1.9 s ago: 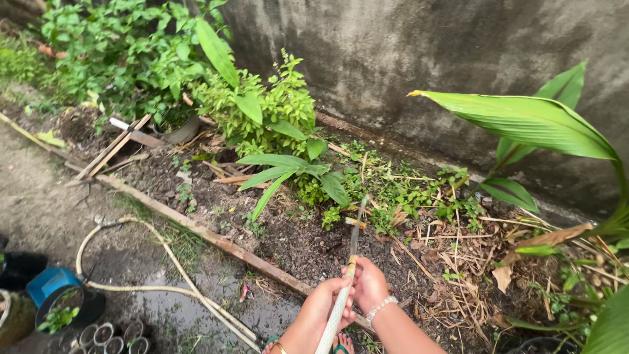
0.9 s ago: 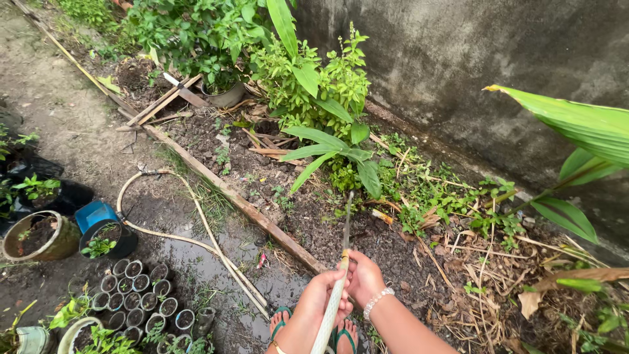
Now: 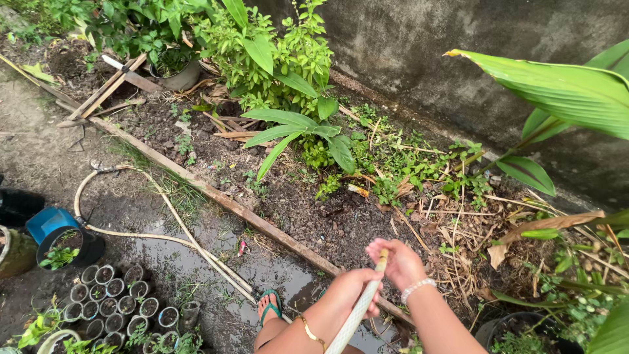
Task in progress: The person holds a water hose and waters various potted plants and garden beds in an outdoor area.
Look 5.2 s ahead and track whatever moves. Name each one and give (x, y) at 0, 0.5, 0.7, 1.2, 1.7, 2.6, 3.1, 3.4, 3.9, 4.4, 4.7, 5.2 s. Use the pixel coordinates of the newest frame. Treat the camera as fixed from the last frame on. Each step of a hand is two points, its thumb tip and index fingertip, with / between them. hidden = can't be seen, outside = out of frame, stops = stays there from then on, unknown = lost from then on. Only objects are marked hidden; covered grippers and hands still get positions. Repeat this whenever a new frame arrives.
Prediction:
white garden hose with a yellow tip: (361, 307) (346, 298) (348, 294) (351, 289) (320, 282) (305, 290) (306, 292) (310, 291) (304, 289) (298, 290) (286, 289) (261, 282)
left hand: (379, 274)/(377, 288) (369, 254)/(369, 267) (373, 249)/(372, 263) (373, 245)/(373, 259) (322, 235)/(328, 245) (298, 253)/(304, 262) (299, 258)/(303, 268) (302, 258)/(307, 266) (296, 253)/(303, 264) (288, 256)/(294, 266) (273, 256)/(280, 266) (247, 252)/(256, 261)
right hand: (385, 240)/(378, 240) (382, 222)/(377, 225) (392, 218)/(384, 223) (392, 214)/(382, 218) (326, 212)/(318, 213) (295, 231)/(290, 233) (298, 235)/(297, 242) (303, 234)/(301, 239) (295, 223)/(294, 231) (286, 228)/(286, 236) (270, 229)/(269, 238) (248, 224)/(248, 235)

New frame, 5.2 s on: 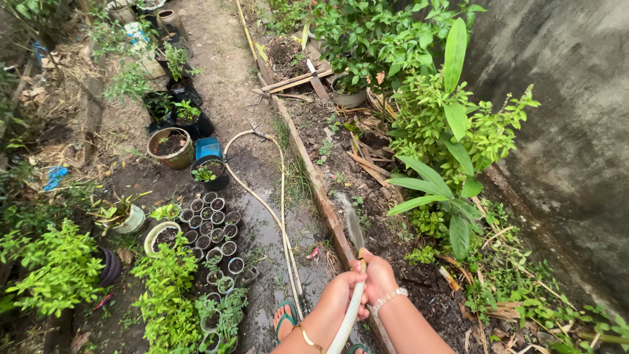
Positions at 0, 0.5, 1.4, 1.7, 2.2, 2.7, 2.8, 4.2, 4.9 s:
white garden hose with a yellow tip: (353, 307) (347, 278) (308, 248) (298, 242) (327, 242) (362, 243) (370, 233) (321, 230) (322, 233)
left hand: (360, 274)/(363, 288) (355, 245)/(357, 258) (312, 215)/(315, 224) (302, 209)/(306, 218) (334, 211)/(337, 222) (365, 221)/(369, 231) (371, 221)/(374, 231) (319, 217)/(324, 229) (320, 213)/(326, 225)
right hand: (365, 251)/(361, 260) (364, 223)/(358, 229) (325, 201)/(321, 205) (316, 193)/(311, 197) (353, 195)/(349, 199) (383, 203)/(379, 210) (384, 198)/(377, 200) (324, 187)/(316, 192) (331, 189)/(324, 188)

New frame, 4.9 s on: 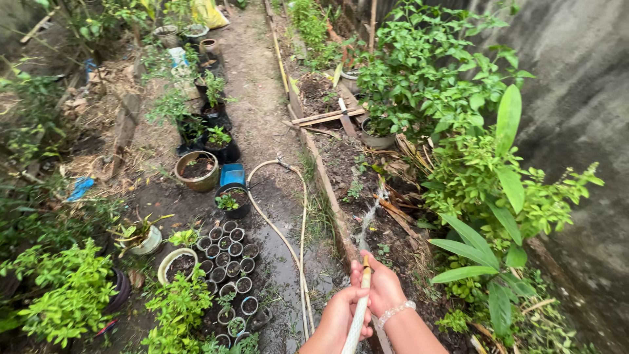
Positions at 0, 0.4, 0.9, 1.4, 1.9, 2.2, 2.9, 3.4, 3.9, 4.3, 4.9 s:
white garden hose with a yellow tip: (360, 311) (372, 307) (406, 333) (412, 338) (400, 339) (397, 343) (397, 353) (397, 352) outside outside outside
left hand: (361, 291)/(367, 305) (365, 271)/(378, 282) (433, 297)/(422, 306) (427, 309)/(424, 319) (424, 305)/(417, 312) (424, 309)/(416, 314) (422, 321)/(413, 323) (423, 318)/(417, 322) (427, 324)/(420, 327) (442, 347)/(437, 349) (432, 351)/outside
right hand: (371, 257)/(362, 254) (393, 250)/(387, 255) (431, 290)/(427, 290) (430, 299)/(427, 301) (423, 291)/(414, 294) (425, 297)/(419, 299) (424, 313)/(420, 314) (427, 307)/(420, 309) (434, 314)/(423, 314) (448, 336)/(439, 337) (440, 344)/(433, 344)

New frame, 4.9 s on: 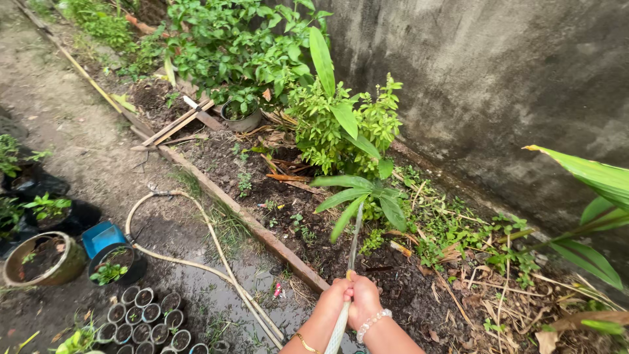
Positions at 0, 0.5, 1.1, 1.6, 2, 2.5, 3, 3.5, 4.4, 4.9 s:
white garden hose with a yellow tip: (342, 316) (335, 321) (323, 335) (316, 329) (322, 328) (360, 339) (383, 334) (389, 332) (407, 351) outside
left hand: (350, 284)/(346, 291) (342, 286)/(340, 293) (333, 305)/(329, 310) (328, 299)/(324, 304) (333, 300)/(328, 305) (372, 311)/(364, 316) (394, 305)/(388, 310) (397, 300)/(391, 306) (412, 318)/(409, 324) (424, 324)/(420, 331)
right hand: (353, 274)/(348, 278) (342, 276)/(333, 283) (332, 294)/(326, 300) (325, 288)/(318, 293) (333, 286)/(322, 294) (374, 297)/(363, 303) (394, 292)/(385, 298) (399, 286)/(392, 292) (408, 305)/(403, 311) (419, 311)/(421, 319)

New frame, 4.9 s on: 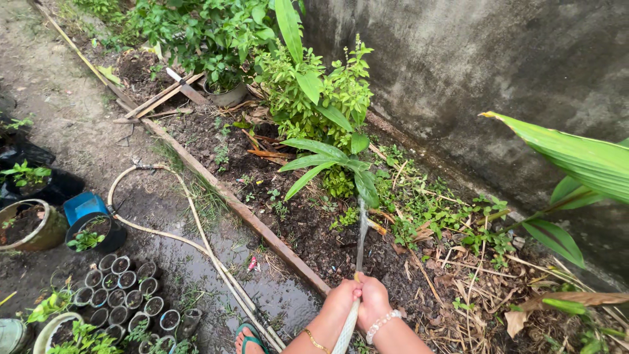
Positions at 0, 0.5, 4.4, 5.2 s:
white garden hose with a yellow tip: (352, 316) (368, 319) (170, 195) (161, 246)
left hand: (359, 285)/(355, 291) (382, 288)/(376, 294) unknown
right hand: (358, 274)/(358, 281) (379, 277)/(372, 282) (150, 180)/(149, 188) (134, 168)/(133, 173)

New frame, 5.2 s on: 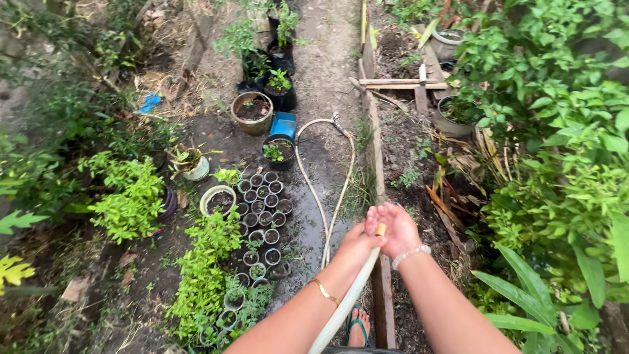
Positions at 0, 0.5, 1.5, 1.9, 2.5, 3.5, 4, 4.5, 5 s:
white garden hose with a yellow tip: (351, 293) (380, 287) (423, 307) (431, 311) (420, 310) (426, 274) (410, 274) (387, 273) (382, 272)
left hand: (383, 239)/(378, 223) (417, 238)/(407, 221) (463, 277)/(464, 278) (462, 291)/(464, 294) (457, 282)/(457, 283) (453, 254)/(456, 254) (453, 235)/(458, 232) (450, 221)/(451, 236) (441, 228)/(441, 238)
right hand: (387, 203)/(384, 211) (425, 229)/(417, 223) (462, 263)/(456, 260) (457, 276)/(451, 275) (452, 268)/(448, 266) (453, 235)/(447, 237) (452, 218)/(446, 222) (459, 204)/(452, 206) (459, 200)/(451, 202)

